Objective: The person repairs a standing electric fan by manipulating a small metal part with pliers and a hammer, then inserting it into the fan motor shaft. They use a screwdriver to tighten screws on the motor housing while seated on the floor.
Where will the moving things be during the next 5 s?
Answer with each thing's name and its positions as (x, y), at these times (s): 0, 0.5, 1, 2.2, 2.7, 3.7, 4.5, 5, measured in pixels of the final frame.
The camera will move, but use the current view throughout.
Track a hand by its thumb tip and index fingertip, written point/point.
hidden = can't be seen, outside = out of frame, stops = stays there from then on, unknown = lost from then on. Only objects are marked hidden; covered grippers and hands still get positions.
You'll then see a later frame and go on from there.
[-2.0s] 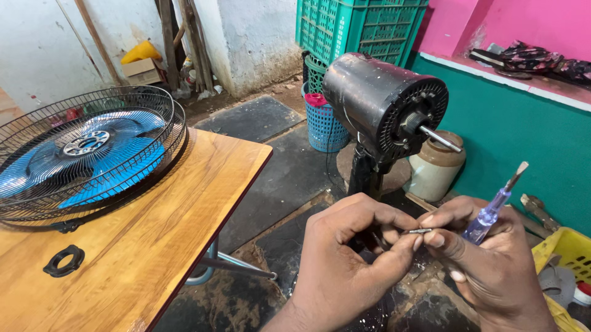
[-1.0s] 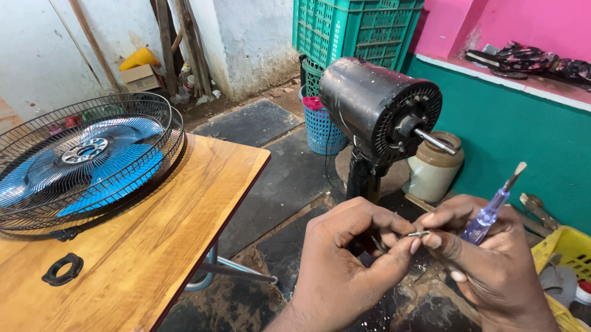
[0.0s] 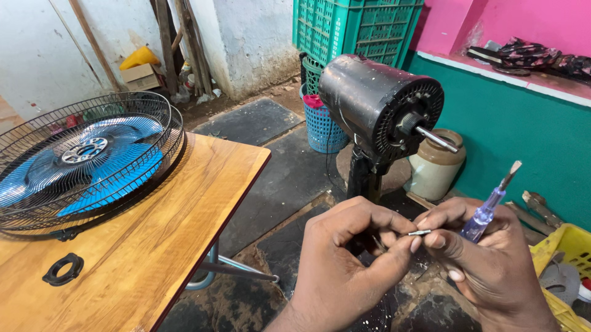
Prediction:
small metal pin: (419, 232) (407, 236) (37, 247) hidden hidden hidden hidden outside
clear-handled tester screwdriver: (489, 207) (335, 234) (223, 255) (109, 299) stops
small hammer: hidden hidden outside outside outside outside outside (27, 269)
blue-handled pliers: hidden hidden outside outside outside outside outside (95, 287)
left hand: (414, 244)/(404, 233) (376, 257)/(370, 251) (45, 255)/(60, 266) outside/(3, 272) (1, 279)/(15, 273) outside/(10, 276) (11, 281)/(19, 278) outside
right hand: (430, 228)/(424, 222) (419, 220)/(408, 220) (216, 280)/(222, 285) outside outside outside (10, 241)/(11, 208) (130, 251)/(127, 233)

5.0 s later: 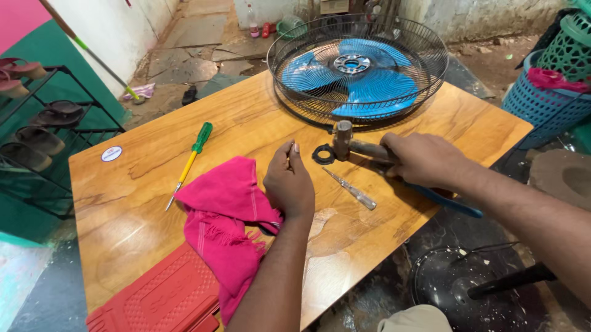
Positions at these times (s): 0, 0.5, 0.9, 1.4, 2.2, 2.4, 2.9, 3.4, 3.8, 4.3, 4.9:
small metal pin: (295, 142) (381, 168) (390, 175) (395, 181) (390, 182) (391, 180) (392, 181) (394, 179) (390, 181) (377, 153) (364, 146)
small hammer: (368, 149) (485, 171) (533, 240) (513, 233) (435, 184) (438, 180) (435, 184) (443, 181) (434, 187) (446, 181) (433, 179)
blue-handled pliers: (429, 192) (464, 184) (464, 184) (464, 184) (464, 184) (464, 184) (464, 184) (464, 184) (464, 184) (464, 184) (435, 188)
left hand: (293, 144)/(290, 141) (380, 166)/(380, 164) (389, 173)/(387, 167) (393, 181)/(392, 173) (387, 181)/(383, 176) (387, 182)/(381, 175) (388, 181)/(383, 175) (389, 181)/(382, 175) (387, 181)/(384, 174) (378, 154)/(374, 158) (365, 148)/(362, 151)
right hand: (394, 168)/(394, 151) (464, 214)/(486, 189) (501, 275)/(521, 261) (491, 264)/(495, 249) (434, 217)/(441, 186) (435, 216)/(443, 183) (432, 218)/(442, 189) (436, 213)/(444, 181) (432, 220)/(437, 188) (432, 216)/(447, 208) (429, 209)/(452, 199)

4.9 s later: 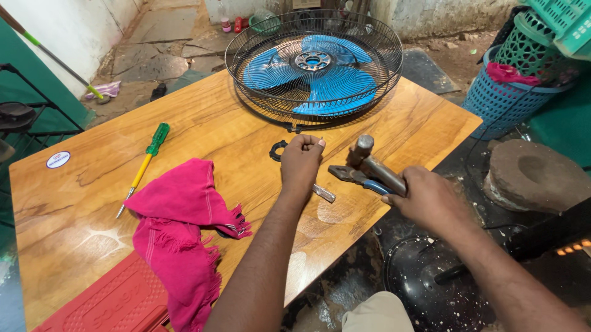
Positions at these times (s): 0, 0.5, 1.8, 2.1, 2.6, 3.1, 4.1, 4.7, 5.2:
small hammer: (380, 171) (394, 174) outside outside outside outside outside outside outside
blue-handled pliers: (367, 182) (375, 187) outside outside outside outside outside stops
left hand: (323, 141)/(320, 144) (324, 142)/(322, 147) outside outside outside (474, 326)/(472, 324) (473, 313)/(476, 313) (472, 296)/(471, 295) (487, 304)/(484, 301)
right hand: (384, 200)/(405, 188) (409, 210)/(422, 195) outside outside outside outside outside outside outside

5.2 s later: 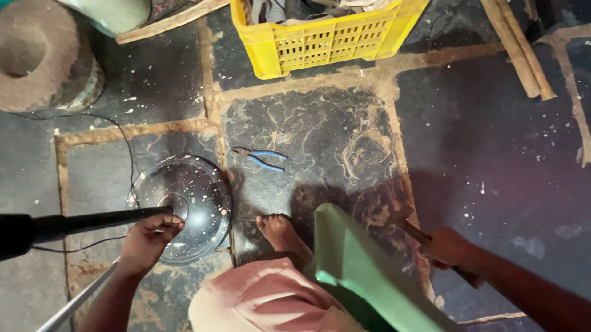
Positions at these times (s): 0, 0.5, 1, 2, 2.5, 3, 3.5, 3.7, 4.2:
small hammer: (416, 233) (397, 239) (390, 227) (413, 231) (413, 252) (392, 224) (385, 212) (384, 215) (388, 219)
left hand: (180, 227)/(180, 225) (196, 189)/(196, 186) (256, 166)/(254, 164) (256, 170)/(256, 167) (214, 203)/(214, 198) (217, 217)/(218, 214) (238, 186)/(236, 183) (246, 174)/(248, 173) (249, 160)/(248, 158)
right hand: (421, 252)/(431, 255) (404, 257)/(390, 225) (395, 239)/(395, 240) (409, 234)/(414, 232) (404, 250)/(421, 252) (393, 233)/(390, 214) (394, 223)/(390, 216) (385, 215)/(398, 223) (402, 231)/(388, 216)

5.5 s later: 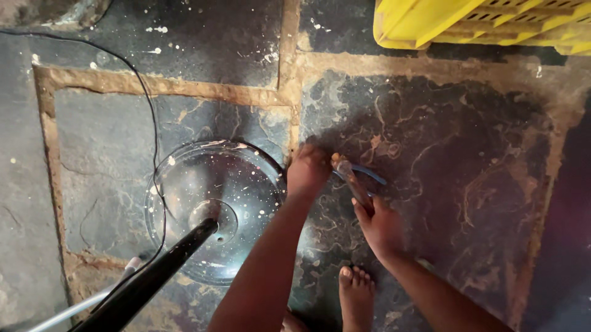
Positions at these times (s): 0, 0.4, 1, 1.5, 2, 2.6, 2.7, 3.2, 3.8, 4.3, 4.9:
small hammer: (355, 184) (363, 180) (362, 173) (360, 179) (363, 178) (364, 175) (358, 177) (364, 177) (365, 177) (368, 177) (361, 172)

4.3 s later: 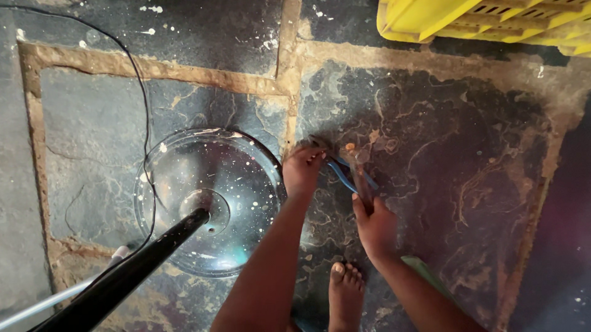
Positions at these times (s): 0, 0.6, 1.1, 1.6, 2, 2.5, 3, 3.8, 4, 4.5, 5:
small hammer: (360, 177) (353, 172) (354, 174) (352, 177) (362, 174) (378, 175) (379, 177) outside outside outside hidden
left hand: (323, 155)/(321, 148) (329, 156)/(327, 149) (329, 156)/(327, 150) (330, 157)/(329, 152) (331, 159)/(327, 153) (329, 163)/(326, 151) (330, 160)/(321, 149) outside outside unknown
right hand: (354, 197)/(364, 211) (349, 194)/(360, 207) (351, 196)/(365, 209) (351, 198)/(367, 208) (357, 195)/(368, 210) (369, 198)/(380, 211) (372, 199)/(383, 211) (363, 228)/(364, 223) outside unknown

